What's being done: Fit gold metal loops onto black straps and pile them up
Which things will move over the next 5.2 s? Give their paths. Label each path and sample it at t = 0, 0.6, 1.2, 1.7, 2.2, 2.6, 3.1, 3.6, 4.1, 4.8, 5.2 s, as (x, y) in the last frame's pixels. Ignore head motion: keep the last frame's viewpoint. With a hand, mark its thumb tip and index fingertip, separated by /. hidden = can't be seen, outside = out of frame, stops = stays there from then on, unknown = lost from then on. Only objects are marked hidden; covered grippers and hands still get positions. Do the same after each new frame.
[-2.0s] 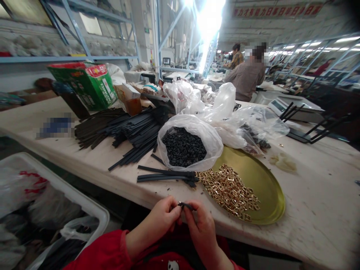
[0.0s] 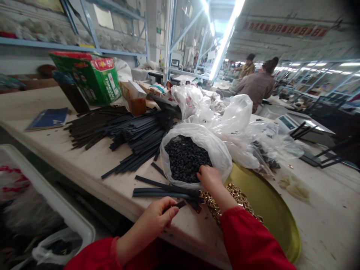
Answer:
black strap: (176, 206) (185, 214) (190, 227) (186, 239) (186, 250) (183, 249) (181, 261) outside outside outside outside
gold metal loop: hidden hidden hidden hidden (180, 243) (183, 240) (189, 249) (196, 259) (203, 269) outside outside
small black keeper ring: hidden (193, 205) (192, 211) (189, 225) (187, 233) (186, 242) (182, 254) (181, 268) outside outside outside
left hand: (179, 209)/(178, 213) (183, 206)/(181, 212) (183, 219)/(186, 224) (182, 231)/(181, 242) (180, 243)/(189, 232) (182, 239)/(179, 234) (186, 253)/(182, 250) outside/(184, 264) outside outside outside
right hand: (199, 174)/(199, 175) (196, 207)/(194, 199) (192, 214)/(191, 208) (193, 223)/(192, 228) (189, 233)/(187, 230) (190, 236)/(184, 237) (187, 243)/(191, 252) (184, 262)/(187, 260) (184, 262)/(189, 264) outside outside

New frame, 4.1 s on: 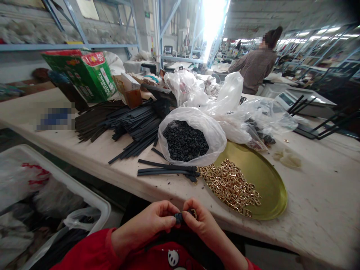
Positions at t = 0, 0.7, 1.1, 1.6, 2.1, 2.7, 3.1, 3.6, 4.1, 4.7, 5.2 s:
black strap: (176, 218) (178, 234) (178, 243) (177, 249) (177, 257) (177, 252) (178, 233) (171, 173) (158, 176) stops
black strap: hidden hidden hidden hidden hidden hidden hidden hidden hidden (155, 169) (164, 178)
gold metal loop: (192, 212) (192, 228) (191, 237) (190, 243) hidden hidden hidden hidden hidden (195, 182) (195, 182)
small black keeper ring: (179, 218) (179, 235) (179, 244) (178, 250) (177, 257) hidden hidden hidden hidden hidden hidden
left hand: (180, 222)/(180, 219) (179, 238)/(182, 235) (180, 247)/(186, 238) (175, 251)/(178, 251) (175, 258)/(175, 269) (177, 263)/outside (175, 241)/(175, 248) (172, 171)/(171, 172) (156, 137)/(154, 135) (161, 194)/(157, 194) (160, 186)/(161, 189)
right hand: (181, 213)/(185, 215) (182, 231)/(185, 231) (181, 247)/(185, 243) (179, 245)/(182, 249) (181, 256)/(179, 255) (182, 255)/(176, 246) (181, 236)/(173, 225) (186, 182)/(184, 178) (185, 183)/(184, 178) (170, 189)/(168, 196) (171, 196)/(173, 204)

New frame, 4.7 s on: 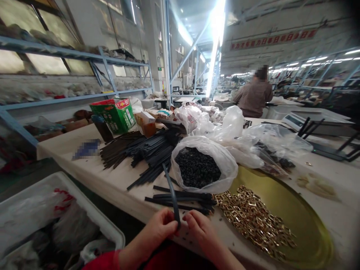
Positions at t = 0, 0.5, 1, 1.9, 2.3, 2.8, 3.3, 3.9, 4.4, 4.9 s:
black strap: (172, 194) (181, 204) (152, 203) (186, 205) (194, 213) (193, 223) (196, 224) (199, 235) (199, 243) (199, 251)
small black keeper ring: hidden hidden hidden (202, 190) (205, 209) (204, 218) (199, 222) (201, 235) hidden hidden
left hand: (179, 221)/(175, 221) (177, 212)/(178, 216) (182, 213)/(179, 217) (189, 206)/(191, 209) (188, 218)/(196, 221) (194, 223)/(199, 232) (195, 227)/(195, 238) (198, 236)/(198, 250) (198, 246)/(198, 262) (196, 257)/outside
right hand: (187, 216)/(186, 224) (189, 224)/(191, 234) (202, 202)/(201, 210) (202, 192)/(207, 195) (207, 207)/(209, 208) (206, 215)/(198, 217) (202, 222)/(196, 229) (203, 231)/(196, 238) (202, 246)/(196, 246) (207, 251)/(205, 249)

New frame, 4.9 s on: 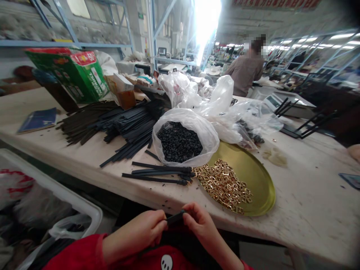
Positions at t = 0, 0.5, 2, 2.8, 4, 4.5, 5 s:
black strap: (174, 218) (179, 196) (173, 201) (176, 206) (181, 207) (175, 184) (171, 171)
gold metal loop: hidden hidden (180, 208) (184, 200) hidden hidden hidden
left hand: (172, 224)/(169, 236) (179, 202)/(182, 204) (177, 206)/(177, 211) (175, 211)/(174, 222) (178, 209)/(171, 212) (171, 185)/(171, 190) (171, 173)/(169, 178)
right hand: (182, 217)/(180, 215) (198, 187)/(195, 190) (175, 215)/(177, 205) (185, 202)/(186, 201) (176, 210)/(177, 215) (184, 154)/(182, 155) (179, 165)/(184, 165)

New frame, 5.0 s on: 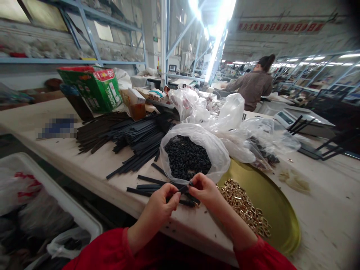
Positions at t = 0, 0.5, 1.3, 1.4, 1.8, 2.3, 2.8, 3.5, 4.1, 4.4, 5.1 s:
black strap: (179, 191) (185, 220) (188, 233) (189, 236) (180, 248) (182, 259) (187, 266) outside (180, 251) (181, 237) (164, 197)
gold metal loop: hidden hidden (179, 224) (183, 228) hidden hidden hidden outside hidden hidden hidden
small black keeper ring: (190, 184) (194, 213) (186, 230) (187, 234) (186, 249) (186, 254) (187, 261) outside hidden hidden hidden
left hand: (180, 195)/(177, 199) (183, 218)/(182, 224) (180, 230)/(183, 225) (181, 231)/(180, 229) (183, 245)/(179, 242) (182, 260)/(181, 254) (190, 268)/(186, 262) outside (184, 255)/(179, 265) (184, 236)/(178, 244) (157, 153)/(156, 155)
right hand: (187, 185)/(193, 185) (195, 213)/(195, 216) (197, 226)/(186, 231) (198, 226)/(187, 232) (187, 252)/(190, 252) (189, 243)/(196, 251) (191, 250)/(192, 257) outside/(182, 266) (187, 244)/(180, 225) (187, 229)/(182, 216) (181, 202)/(183, 189)

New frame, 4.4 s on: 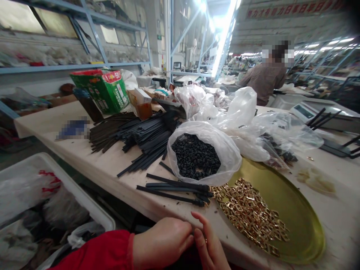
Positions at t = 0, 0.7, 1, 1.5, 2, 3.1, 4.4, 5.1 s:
black strap: (192, 237) (173, 197) (167, 195) stops
black strap: hidden (148, 157) (148, 143) (168, 208) (169, 215) (191, 210) (194, 218) (197, 208)
left hand: (195, 235)/(189, 243) (165, 152)/(164, 153) (153, 143)/(148, 143) (181, 199)/(182, 185) (180, 203)/(184, 187) (190, 212)/(190, 220) (192, 223)/(194, 229) (199, 215)/(199, 217)
right hand: (198, 228)/(191, 214) (190, 200)/(193, 188) (193, 200)/(195, 188) (200, 161)/(198, 157) (201, 162)/(197, 161) (202, 209)/(198, 202) (211, 213)/(209, 211) (219, 199)/(217, 202)

